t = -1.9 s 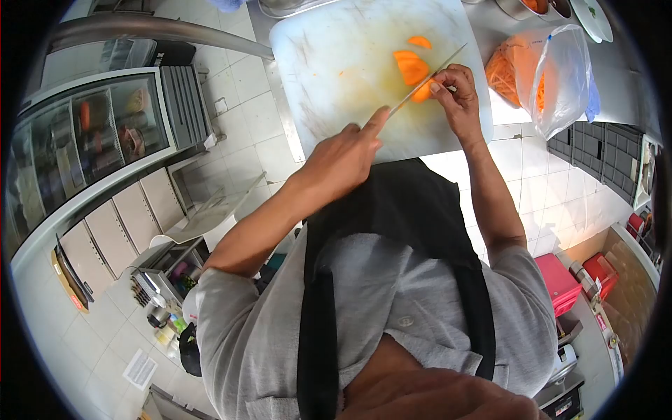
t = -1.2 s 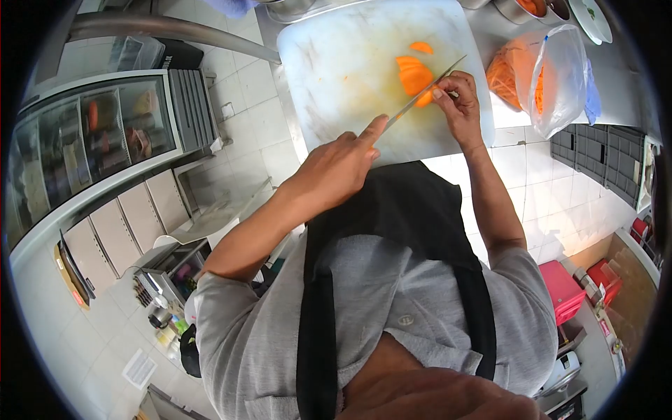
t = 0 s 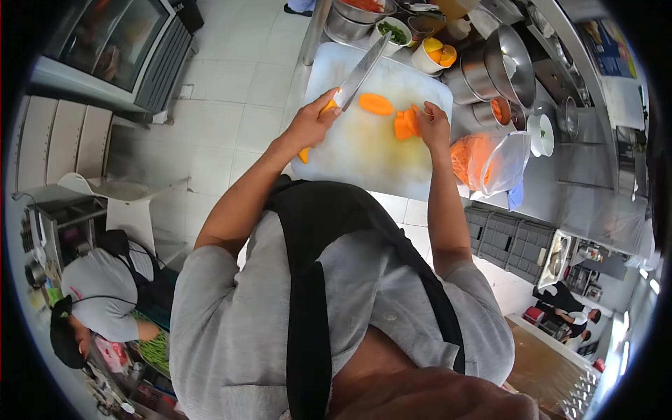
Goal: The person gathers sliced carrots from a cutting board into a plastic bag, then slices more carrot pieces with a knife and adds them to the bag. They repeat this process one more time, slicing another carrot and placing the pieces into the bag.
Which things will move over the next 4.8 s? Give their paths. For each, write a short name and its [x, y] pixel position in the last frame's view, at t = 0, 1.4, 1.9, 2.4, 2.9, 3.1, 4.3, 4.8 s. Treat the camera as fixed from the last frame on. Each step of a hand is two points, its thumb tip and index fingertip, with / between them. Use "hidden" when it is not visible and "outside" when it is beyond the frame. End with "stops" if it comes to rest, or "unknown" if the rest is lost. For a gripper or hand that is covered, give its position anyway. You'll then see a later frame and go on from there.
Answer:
chef's knife with yellow handle: [348, 90] [345, 95] [345, 94] [368, 106] [399, 138] [403, 137] [410, 140] [407, 143]
bunch of sliced carrot: [407, 123] [400, 128] [398, 128] [409, 145] stops
left hand: [340, 111]/[337, 90] [339, 111]/[336, 91] [339, 111]/[337, 91] [349, 127]/[352, 104] [381, 152]/[390, 134] [380, 151]/[390, 136] [386, 154]/[394, 139] [384, 158]/[389, 142]
right hand: [417, 111]/[425, 102] [385, 141]/[407, 107] [389, 132]/[401, 109] [412, 145]/[417, 132] [411, 149]/[411, 140] stops

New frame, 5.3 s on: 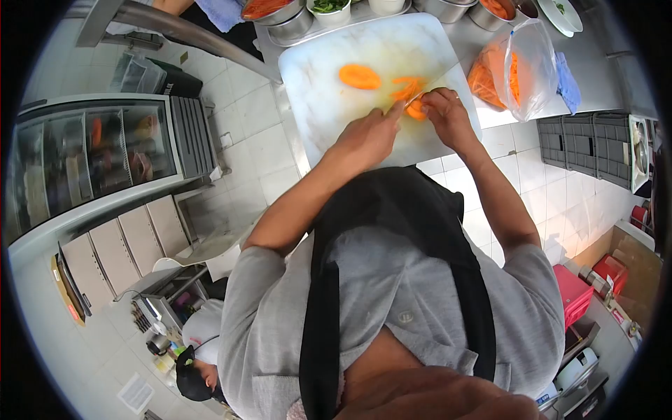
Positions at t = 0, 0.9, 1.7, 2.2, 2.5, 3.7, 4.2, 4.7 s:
chef's knife with yellow handle: [411, 101] [418, 98] [421, 98] [420, 105] [418, 107] [426, 107] [423, 113] [428, 110]
left hand: [399, 127]/[401, 99] [402, 124]/[405, 100] [402, 129]/[404, 104] [401, 135]/[404, 107] [401, 137]/[402, 109] [403, 143]/[409, 115] [407, 149]/[408, 118] [414, 142]/[415, 112]
right hand: [427, 108]/[424, 99] [426, 107]/[425, 100] [430, 113]/[430, 106] [429, 111]/[428, 103] [429, 110]/[430, 103] [431, 116]/[432, 108] stops

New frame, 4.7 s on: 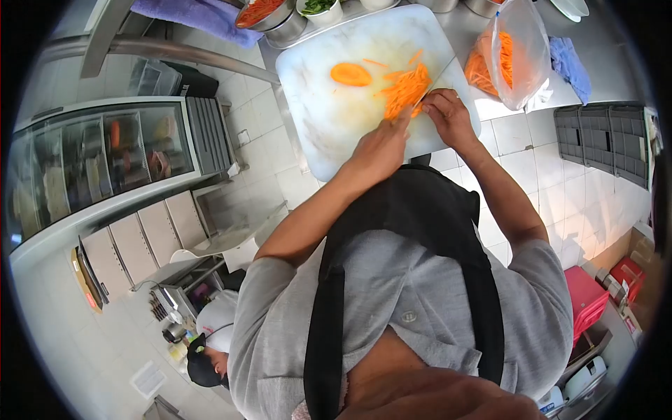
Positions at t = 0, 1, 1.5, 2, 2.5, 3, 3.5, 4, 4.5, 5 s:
chef's knife with yellow handle: [418, 104] [417, 107] [424, 95] [427, 90] [430, 87] [424, 87] [399, 106] [294, 96] [315, 75] [315, 75]
left hand: [404, 137]/[406, 106] [407, 143]/[406, 112] [416, 133]/[414, 100] [419, 128]/[414, 97] [422, 124]/[415, 96] [416, 121]/[410, 92] [366, 134]/[366, 111] [288, 144]/[273, 134] [362, 117]/[353, 93] [433, 98]/[436, 84]
right hand: [426, 108]/[425, 103] [428, 105]/[426, 102] [431, 107]/[425, 103] [434, 108]/[426, 105] [435, 107]/[429, 105] [449, 94]/[446, 90] [381, 147]/[374, 96] [372, 70]/[371, 51] [424, 75]/[421, 63] [518, 112]/[519, 95]

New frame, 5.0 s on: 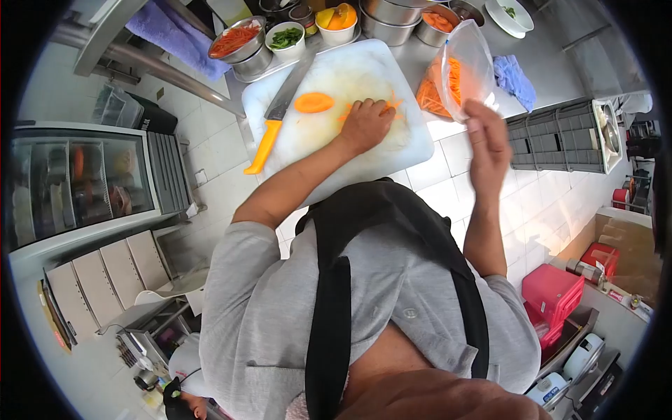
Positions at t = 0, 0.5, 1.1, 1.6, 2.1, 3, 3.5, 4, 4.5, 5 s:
bunch of sliced carrot: [373, 111] [361, 120] [361, 120] [361, 120] [370, 113] hidden hidden [358, 195] [391, 202] [481, 61]
handful of carrot strips: hidden [392, 57] [459, 91] hidden hidden hidden hidden hidden hidden hidden
left hand: [389, 124]/[391, 111] [417, 45]/[418, 44] [480, 71]/[470, 70] [335, 136]/[322, 111] [381, 126]/[357, 90] [394, 131]/[391, 121] [367, 200]/[368, 190] [366, 115]/[365, 108] [361, 147]/[362, 144] [349, 149]/[349, 145]
right hand: [468, 122]/[468, 108] [488, 62]/[492, 61] [509, 58]/[501, 54] [529, 131]/[508, 122] [396, 170]/[383, 182] [356, 191]/[340, 203] [359, 185]/[339, 191] [361, 180]/[341, 191] [396, 184]/[378, 185] [492, 47]/[476, 37]

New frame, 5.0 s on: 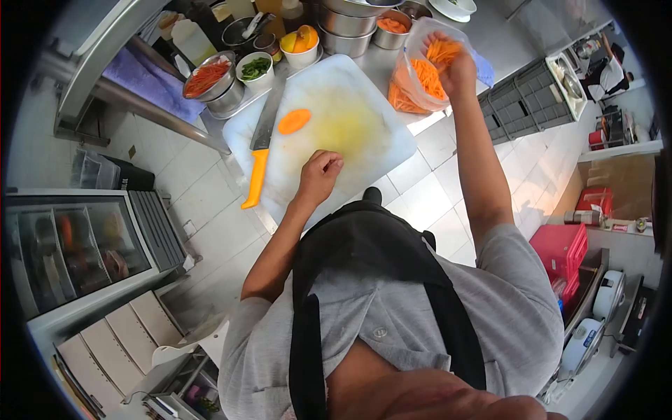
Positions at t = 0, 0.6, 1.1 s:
left hand: [340, 161]/[339, 158] [265, 173]/[259, 159] [265, 168]/[254, 157]
right hand: [448, 36]/[432, 31] [301, 125]/[290, 115] [304, 142]/[307, 126]

